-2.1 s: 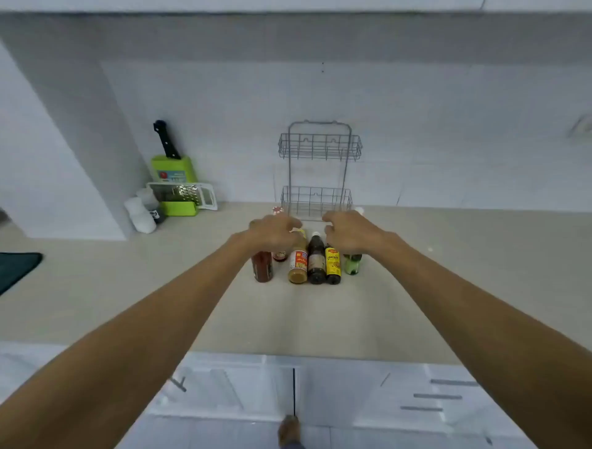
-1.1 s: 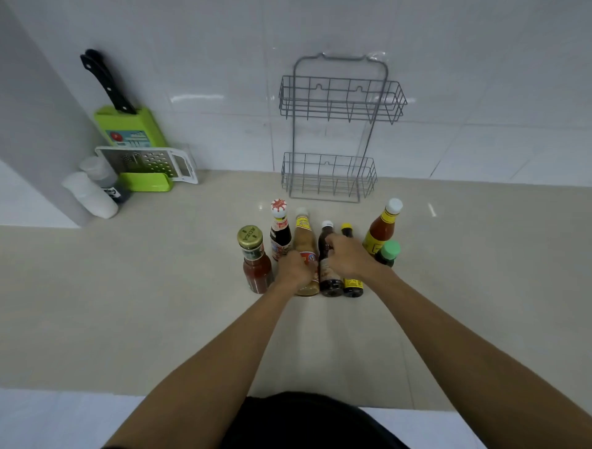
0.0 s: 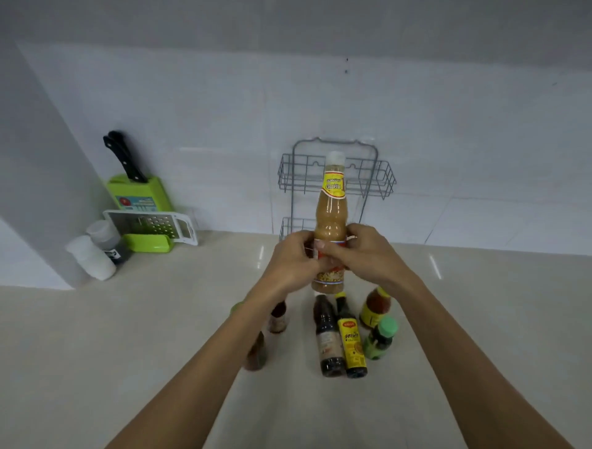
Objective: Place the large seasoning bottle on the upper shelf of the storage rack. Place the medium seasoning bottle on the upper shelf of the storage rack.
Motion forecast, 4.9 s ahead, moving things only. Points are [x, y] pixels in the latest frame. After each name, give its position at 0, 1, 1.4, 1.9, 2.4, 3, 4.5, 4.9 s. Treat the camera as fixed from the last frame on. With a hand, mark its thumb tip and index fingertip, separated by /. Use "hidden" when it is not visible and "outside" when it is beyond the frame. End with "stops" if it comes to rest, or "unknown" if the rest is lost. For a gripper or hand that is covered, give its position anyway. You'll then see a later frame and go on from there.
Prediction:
tall tan sauce bottle with yellow and red labels: [331, 223] [299, 139] stops
dark sauce bottle with white cap: [327, 335] [327, 335] [327, 335] [327, 335] [322, 336] [318, 317] [322, 148] [320, 148]
left hand: [342, 261]/[331, 244] [296, 161]/[292, 147] [296, 163]/[288, 151] [305, 214]/[301, 198] [322, 361]/[312, 374] [326, 354]/[323, 347] [302, 167]/[297, 164] [301, 172]/[297, 166]
right hand: [316, 243]/[328, 240] [289, 155]/[297, 146] [288, 153]/[305, 142] [329, 222]/[328, 220] [313, 332]/[328, 329] [308, 316]/[326, 330] [307, 151]/[318, 148] [307, 156]/[330, 147]

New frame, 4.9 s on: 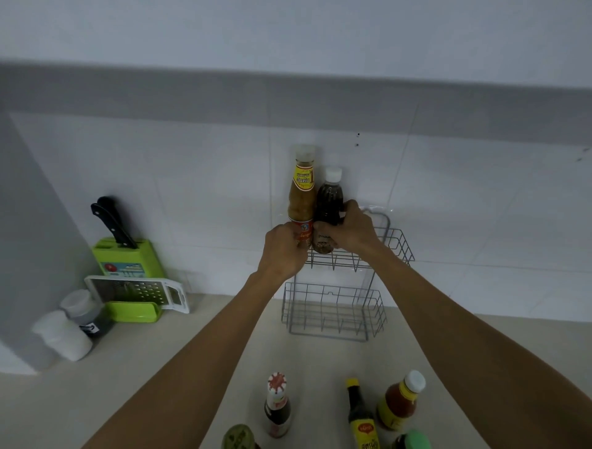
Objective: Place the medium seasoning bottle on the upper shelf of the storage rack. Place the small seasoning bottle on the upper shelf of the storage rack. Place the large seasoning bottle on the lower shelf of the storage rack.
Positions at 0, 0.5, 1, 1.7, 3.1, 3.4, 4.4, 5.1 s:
Maggi bottle with yellow cap and label: [362, 423] [362, 423] [364, 442] [339, 364] [351, 213] stops
red sauce bottle with gold cap: [240, 441] [240, 441] [240, 441] [240, 441] [240, 441] [240, 441] [240, 441] [254, 426]
left hand: [308, 242]/[303, 233] [340, 304]/[333, 284] outside [348, 429]/[341, 414] [326, 246]/[328, 231] [328, 249]/[329, 230] [266, 354]/[262, 326] outside/[255, 432]
right hand: [315, 223]/[339, 211] [355, 294]/[359, 283] outside/[359, 447] [335, 391]/[352, 391] [348, 225]/[357, 218] [342, 229]/[358, 220] [281, 388]/[294, 353] outside/[217, 435]

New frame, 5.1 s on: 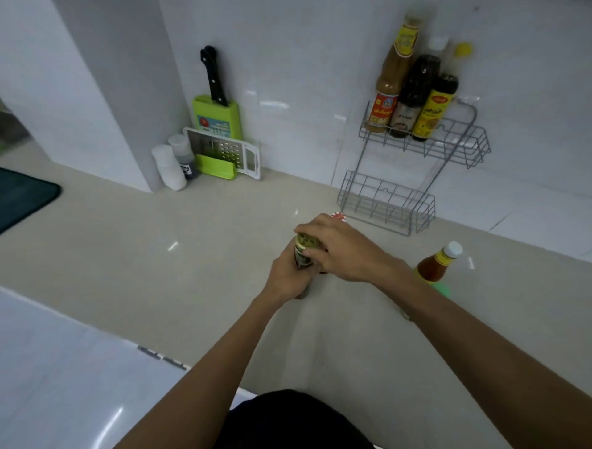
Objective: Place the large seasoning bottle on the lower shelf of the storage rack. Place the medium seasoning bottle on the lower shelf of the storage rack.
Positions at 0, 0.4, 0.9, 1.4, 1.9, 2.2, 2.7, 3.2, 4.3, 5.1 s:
red sauce bottle with gold cap: [304, 262] [307, 260] [307, 260] [305, 261] [311, 248] [353, 164] [382, 172] [373, 179] [359, 172] [360, 167]
left hand: [325, 265]/[317, 243] [323, 268]/[318, 256] [324, 268]/[316, 265] [316, 262]/[315, 261] [314, 251]/[319, 236] [352, 166]/[367, 150] [381, 176]/[385, 165] [370, 174]/[374, 161] [355, 170]/[358, 160] [309, 222]/[324, 207]
right hand: [303, 247]/[295, 229] [296, 245]/[317, 230] [294, 237]/[317, 235] [299, 235]/[319, 237] [292, 204]/[322, 201] [344, 123]/[360, 120] [381, 149]/[395, 148] [373, 162]/[385, 159] [362, 145]/[367, 150] [354, 197]/[358, 203]

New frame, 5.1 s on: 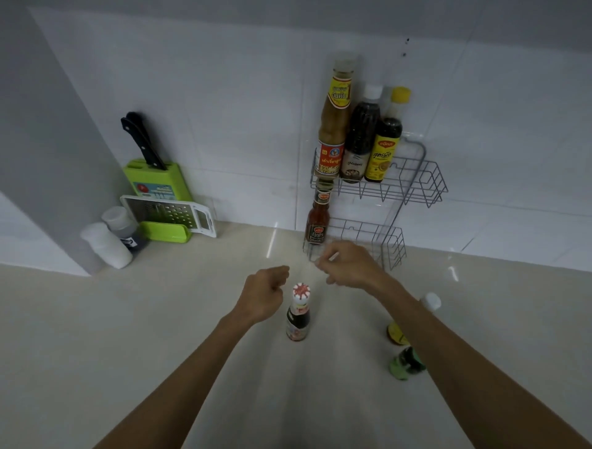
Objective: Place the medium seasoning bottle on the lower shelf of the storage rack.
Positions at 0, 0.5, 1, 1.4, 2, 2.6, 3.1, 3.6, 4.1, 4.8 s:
dark sauce bottle with red and white cap: [298, 313] [304, 319] [313, 323] [313, 373] [319, 361] [347, 296] [346, 267] [351, 240] [342, 221] [336, 211]
left hand: [271, 292]/[287, 269] [328, 319]/[319, 313] [339, 304]/[334, 318] [355, 364]/[336, 365] [359, 344]/[340, 356] [345, 329]/[345, 284] [344, 296]/[330, 254] [349, 258]/[337, 238] [315, 235]/[316, 228] [323, 233]/[317, 209]
right hand: [315, 260]/[320, 263] [300, 299]/[311, 295] [329, 262]/[351, 287] [328, 281]/[360, 302] [333, 278]/[361, 300] [347, 226]/[376, 249] [332, 239]/[347, 238] [348, 241]/[351, 227] [342, 227]/[342, 215] [338, 205]/[347, 204]

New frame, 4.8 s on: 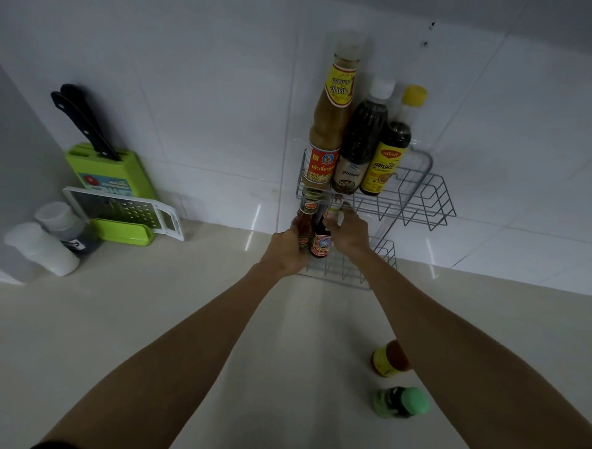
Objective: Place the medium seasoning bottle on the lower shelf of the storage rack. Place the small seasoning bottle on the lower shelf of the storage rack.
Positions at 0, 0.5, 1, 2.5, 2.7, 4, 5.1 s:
orange chili sauce bottle with white cap: [394, 356] [394, 356] [394, 356] [349, 341] [346, 351] [349, 332] [365, 247]
left hand: [308, 249]/[302, 218] [313, 262]/[311, 246] [351, 321]/[344, 294] [379, 378]/[364, 356] [373, 394]/[367, 375] [397, 364]/[369, 332] [339, 272]/[336, 250]
right hand: [327, 217]/[337, 214] [331, 238]/[349, 229] [369, 280]/[376, 267] [394, 304]/[406, 319] [371, 303]/[422, 336] [351, 309]/[381, 314] [364, 245]/[371, 244]

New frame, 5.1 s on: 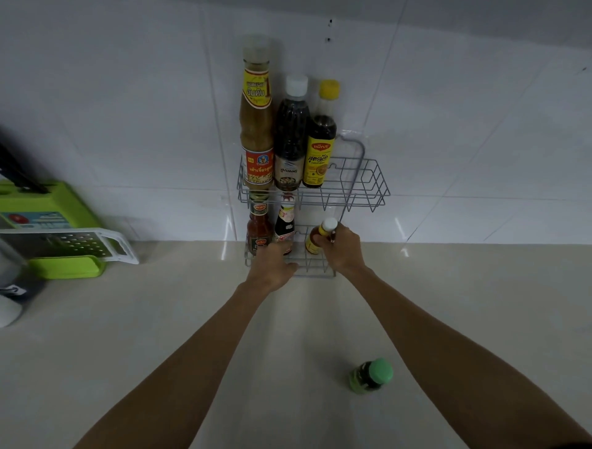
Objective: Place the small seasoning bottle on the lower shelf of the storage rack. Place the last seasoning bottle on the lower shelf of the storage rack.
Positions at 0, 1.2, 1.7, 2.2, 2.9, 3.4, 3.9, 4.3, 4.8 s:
orange chili sauce bottle with white cap: [320, 237] [320, 223] stops
small dark bottle with green cap: [370, 376] [362, 376] [356, 374] [349, 385] [340, 358] [325, 293] [310, 245] [301, 242] [297, 236]
left hand: [296, 265]/[291, 245] [361, 405]/[350, 362] [375, 402]/[370, 364] [381, 420]/[367, 400] [369, 400]/[354, 356] [330, 329]/[318, 288] [307, 265]/[304, 239] [297, 253]/[294, 252] [295, 255]/[295, 251]
right hand: [316, 236]/[324, 233] [369, 379]/[373, 366] [365, 351]/[400, 381] [366, 377]/[405, 382] [350, 336]/[356, 330] [317, 295]/[329, 277] [303, 251]/[314, 233] [298, 244]/[307, 227] [299, 236]/[300, 215]

